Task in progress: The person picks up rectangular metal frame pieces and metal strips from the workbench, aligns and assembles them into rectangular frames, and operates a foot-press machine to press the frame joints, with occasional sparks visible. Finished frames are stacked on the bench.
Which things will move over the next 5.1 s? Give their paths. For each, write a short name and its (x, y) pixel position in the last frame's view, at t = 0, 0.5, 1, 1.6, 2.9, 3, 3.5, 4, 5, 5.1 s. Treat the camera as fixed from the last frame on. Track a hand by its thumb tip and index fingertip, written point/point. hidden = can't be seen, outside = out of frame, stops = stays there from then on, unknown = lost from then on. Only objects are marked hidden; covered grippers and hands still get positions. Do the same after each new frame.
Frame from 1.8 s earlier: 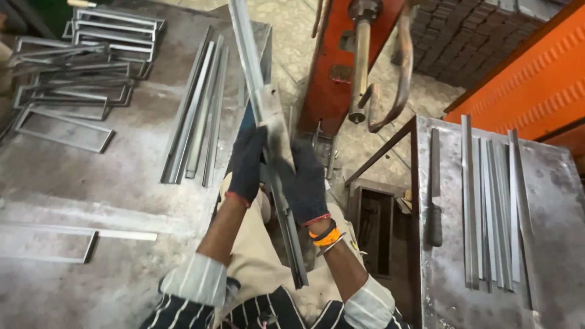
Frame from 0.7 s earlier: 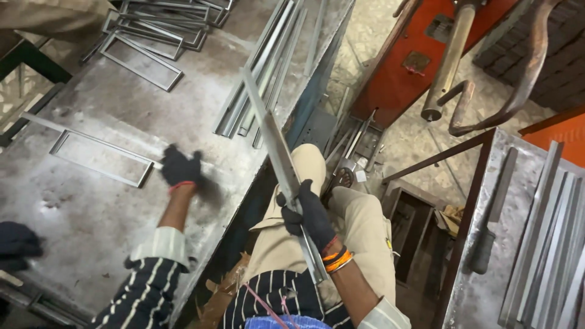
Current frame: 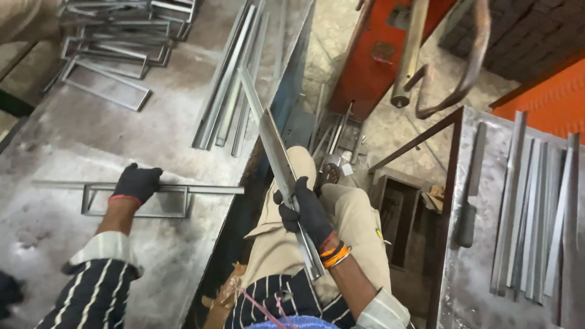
flat metal gauge plate with thin rod: (279, 154) (317, 134) (358, 139) (424, 169) hidden hidden hidden hidden hidden hidden
long metal angle strip: (279, 174) (308, 152) (344, 156) (401, 188) (421, 145) (427, 142) (444, 108) (434, 138) (393, 201) (402, 191)
rectangular metal frame with long side rail: (135, 199) (252, 113) (367, 140) (483, 195) (502, 109) (507, 100) (495, 65) (497, 108) (445, 232) (461, 227)
left hand: (157, 181)/(158, 174) (228, 77)/(218, 50) (322, 88)/(328, 78) (368, 161)/(368, 121) (397, 116)/(402, 101) (401, 113)/(406, 100) (420, 76)/(422, 72) (415, 103)/(419, 90) (373, 170)/(378, 145) (382, 164)/(388, 149)
right hand: (304, 176)/(279, 201) (329, 180)/(298, 197) (351, 199)/(350, 187) (400, 234)/(381, 226) (429, 177)/(409, 165) (436, 171)/(409, 167) (457, 124)/(431, 140) (438, 164)/(416, 167) (383, 237)/(382, 219) (382, 240)/(389, 222)

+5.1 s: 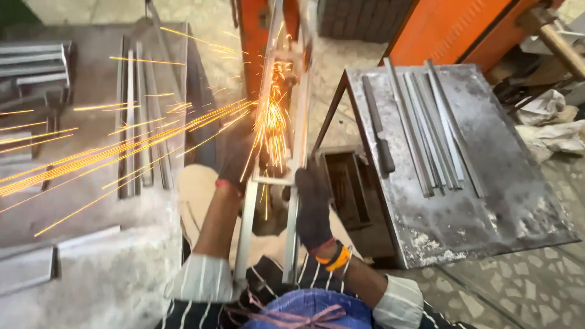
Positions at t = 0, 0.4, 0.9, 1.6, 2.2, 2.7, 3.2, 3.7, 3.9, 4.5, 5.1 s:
flat metal gauge plate with thin rod: hidden (290, 114) (191, 208) (208, 138) (238, 148) (234, 154) (230, 164) (221, 113) (227, 94) (203, 148) (162, 188)
long metal angle strip: (299, 142) (284, 132) (166, 212) (20, 327) hidden hidden hidden hidden hidden hidden hidden
rectangular metal frame with long side rail: (279, 119) (260, 116) (83, 192) outside outside hidden hidden hidden hidden hidden hidden
long metal angle strip: (158, 121) (158, 121) (158, 121) (158, 121) (158, 121) (156, 129) (152, 147) (200, 92) (218, 107) (203, 164) (171, 204)
left hand: (271, 127)/(273, 115) (251, 126)/(257, 120) (108, 199)/(99, 210) (99, 225)/(88, 223) (181, 185)/(174, 188) (170, 214)/(155, 209) (156, 178)/(168, 174) (219, 145)/(227, 148) (240, 165)/(241, 164) (180, 132)/(196, 131) (131, 174)/(158, 178)
right hand: (297, 184)/(298, 168) (287, 161)/(283, 146) (219, 224)/(231, 224) (218, 170)/(210, 170) (241, 174)/(236, 160) (238, 180)/(231, 168) (232, 176)/(226, 171) (224, 137)/(235, 127) (227, 119)/(237, 106) (220, 170)/(220, 158) (200, 195)/(188, 229)

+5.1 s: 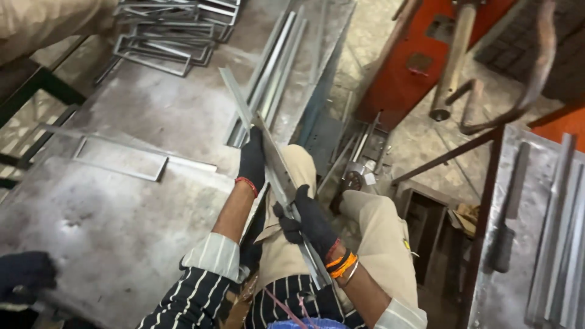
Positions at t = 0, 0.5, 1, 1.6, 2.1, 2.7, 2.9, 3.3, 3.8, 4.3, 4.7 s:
flat metal gauge plate with thin rod: (275, 160) (304, 150) (316, 147) (336, 139) (385, 148) (494, 180) (504, 169) (479, 182) (503, 139) hidden hidden
long metal angle strip: (273, 176) (301, 172) (315, 171) (348, 160) (411, 176) (538, 228) (550, 212) (561, 215) (560, 168) (556, 125) (555, 129)
rectangular metal frame with long side rail: (121, 158) (134, 165) (179, 194) (299, 113) (398, 151) outside outside outside outside outside outside
left hand: (250, 128)/(266, 140) (188, 170)/(167, 163) (178, 175)/(180, 169) (277, 105)/(261, 75) (346, 121)/(346, 103) (440, 150)/(447, 109) (441, 143)/(447, 105) (428, 157)/(434, 118) (436, 135)/(438, 131) (464, 91)/(466, 91) (468, 98)/(472, 95)
right hand: (303, 184)/(277, 209) (328, 181)/(306, 209) (336, 180)/(311, 208) (345, 185)/(319, 207) (383, 202)/(364, 214) (469, 237)/(421, 239) (479, 225)/(421, 222) (453, 240)/(412, 242) (475, 191)/(441, 206) (513, 144)/(473, 147) (507, 148)/(472, 160)

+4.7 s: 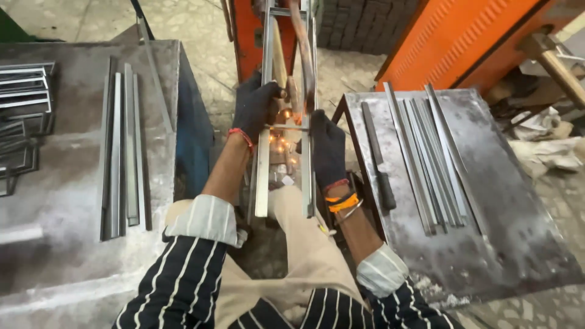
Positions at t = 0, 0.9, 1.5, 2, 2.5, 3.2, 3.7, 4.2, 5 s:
flat metal gauge plate with thin rod: hidden hidden hidden (195, 177) (147, 254) (186, 175) (200, 173) (196, 179) (202, 102)
long metal angle strip: (308, 96) (302, 232) (285, 238) outside outside outside outside hidden hidden
rectangular metal frame with long side rail: (285, 69) (277, 213) (259, 218) outside outside outside outside hidden hidden
long metal angle strip: (143, 151) (143, 151) (143, 151) (143, 151) (143, 151) (143, 151) (131, 136) (147, 150) (203, 133)
left hand: (276, 83)/(278, 79) (263, 182)/(265, 158) (253, 183)/(252, 166) (164, 192)/(153, 190) outside (113, 212)/(103, 212) (143, 207)/(137, 209) (165, 173)/(170, 181) (216, 200)/(220, 200)
right hand: (318, 113)/(305, 132) (300, 237)/(303, 215) (289, 236)/(291, 212) (212, 220)/(227, 222) (173, 256)/(174, 269) (183, 187)/(180, 180) (195, 185)/(195, 177) (196, 191)/(197, 185) (204, 134)/(218, 119)

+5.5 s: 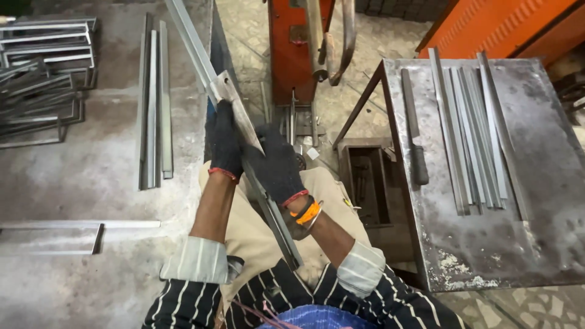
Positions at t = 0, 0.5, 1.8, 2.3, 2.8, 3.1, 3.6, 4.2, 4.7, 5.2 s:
flat metal gauge plate with thin rod: (239, 114) (209, 130) (232, 135) (242, 127) (277, 122) (301, 118) (355, 111) hidden hidden hidden
long metal angle strip: (234, 137) (204, 144) (227, 154) (237, 147) (275, 143) (301, 147) (353, 139) (348, 131) (357, 97) (357, 50)
rectangular metal frame with long side rail: (46, 239) (46, 239) (108, 231) (197, 118) (250, 125) (274, 122) (337, 109) (328, 100) (343, 65) (344, 8)
left hand: (221, 101)/(231, 98) (181, 107)/(202, 114) (111, 216)/(105, 213) (179, 102)/(168, 89) (231, 106)/(230, 93) (259, 117)/(248, 85) (313, 110)/(299, 62) (305, 114)/(294, 77) (313, 95)/(315, 86) (317, 47)/(317, 43)
right hand: (247, 145)/(252, 133) (243, 157)/(221, 188) (261, 159)/(245, 191) (266, 165)/(251, 188) (291, 166)/(280, 182) (314, 169)/(301, 181) (351, 169)/(330, 186) (345, 177)/(324, 204) (354, 125)/(334, 139) (363, 73)/(344, 90)

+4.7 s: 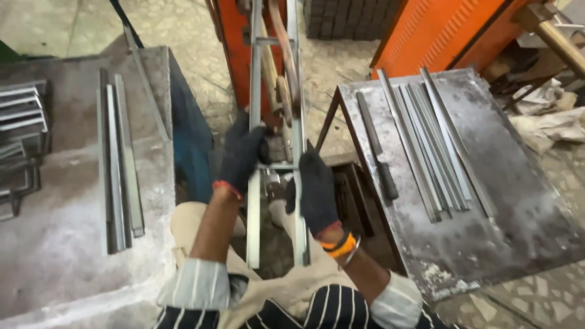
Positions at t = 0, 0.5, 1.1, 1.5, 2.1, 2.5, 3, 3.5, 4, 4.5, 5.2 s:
flat metal gauge plate with thin rod: hidden hidden hidden hidden hidden hidden (249, 145) (204, 226) (172, 212) (199, 189) (205, 189)
long metal angle strip: (298, 128) (293, 81) (293, 118) (300, 199) (298, 258) (277, 220) (226, 184) (75, 269) outside outside outside
rectangular metal frame with long side rail: (274, 104) (268, 50) (269, 92) (272, 175) (269, 221) (252, 193) (195, 171) (40, 281) outside outside outside
left hand: (267, 126)/(268, 116) (263, 80)/(263, 76) (265, 110)/(262, 94) (262, 160)/(262, 145) (261, 193)/(259, 168) (250, 182)/(244, 155) (212, 165)/(202, 144) (90, 267)/(75, 278) outside (139, 195)/(136, 195) (142, 198)/(141, 199)
right hand: (307, 150)/(292, 165) (308, 99)/(296, 116) (309, 135)/(298, 145) (305, 204)/(302, 185) (308, 250)/(306, 222) (298, 230)/(294, 207) (250, 185)/(264, 192) (219, 240)/(227, 256) (192, 236)/(180, 227) (204, 210)/(203, 207) (209, 207)/(208, 205)

